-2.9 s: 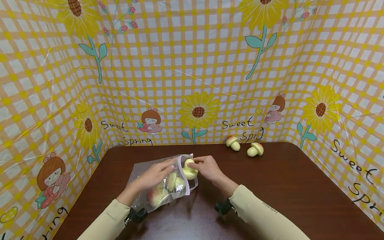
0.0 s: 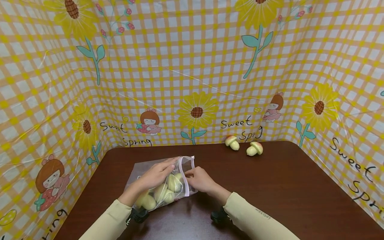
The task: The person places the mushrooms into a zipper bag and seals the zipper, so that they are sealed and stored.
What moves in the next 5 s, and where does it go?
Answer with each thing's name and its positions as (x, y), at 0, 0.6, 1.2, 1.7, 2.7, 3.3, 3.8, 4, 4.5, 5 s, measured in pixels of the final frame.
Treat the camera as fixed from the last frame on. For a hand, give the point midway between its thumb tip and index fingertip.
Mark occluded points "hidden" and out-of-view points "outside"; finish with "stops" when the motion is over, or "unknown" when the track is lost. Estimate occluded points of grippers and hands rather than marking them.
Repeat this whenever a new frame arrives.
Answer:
right hand: (192, 177) (196, 176) (218, 165) (230, 157) (247, 154) (255, 154) (262, 154) stops

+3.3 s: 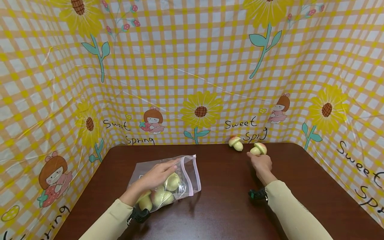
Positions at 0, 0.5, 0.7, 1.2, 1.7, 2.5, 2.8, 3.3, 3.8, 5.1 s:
toy mushroom: (259, 149) (259, 149) (259, 149) (259, 149) (259, 149) (259, 150) (258, 150) (255, 151) (251, 150) (238, 149)
right hand: (259, 155) (266, 156) (266, 155) (266, 154) (267, 153) (268, 154) (267, 154) (263, 156) (259, 155) (249, 153)

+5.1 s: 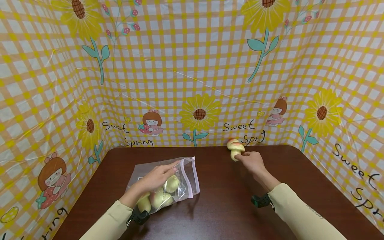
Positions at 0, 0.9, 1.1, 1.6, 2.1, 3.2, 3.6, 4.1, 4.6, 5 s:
toy mushroom: (236, 151) (219, 153) (214, 155) (205, 160) (199, 164) (186, 175) (180, 175) (176, 174) stops
right hand: (247, 155) (231, 158) (227, 162) (219, 165) (214, 170) (205, 179) (200, 178) (193, 175) (199, 174) (210, 169)

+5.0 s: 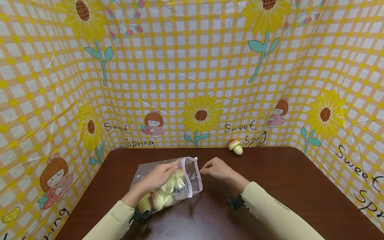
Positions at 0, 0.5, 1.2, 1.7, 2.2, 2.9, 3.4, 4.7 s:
right hand: (211, 171) (222, 165) (232, 155) (240, 150) (247, 149) stops

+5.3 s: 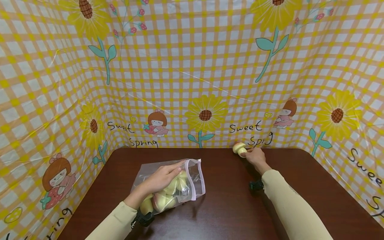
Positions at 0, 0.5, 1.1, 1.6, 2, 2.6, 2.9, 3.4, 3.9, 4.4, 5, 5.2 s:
toy mushroom: (240, 149) (239, 149) (236, 151) (232, 154) (227, 156) (220, 161) (216, 165) (210, 167) (206, 170) (200, 173) (195, 177) (192, 178)
right hand: (253, 153) (252, 153) (250, 155) (246, 157) (242, 159) (235, 164) (231, 168) (226, 170) (222, 174) (216, 176) (209, 181) (206, 180)

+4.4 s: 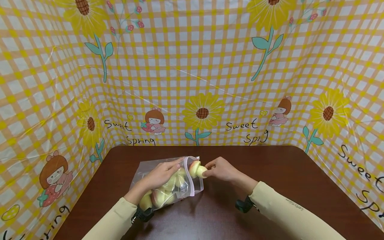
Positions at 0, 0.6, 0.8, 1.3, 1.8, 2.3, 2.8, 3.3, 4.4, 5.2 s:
toy mushroom: (197, 169) (193, 173) (190, 174) (180, 176) (177, 180) (179, 185) stops
left hand: (193, 160) (193, 159) (194, 159) (194, 157) (194, 157) (198, 162) (203, 171) (204, 170) (206, 156) (204, 159)
right hand: (213, 173) (207, 177) (203, 177) (196, 173) (196, 175) (209, 170) (215, 162) (215, 161) (210, 160) (213, 160)

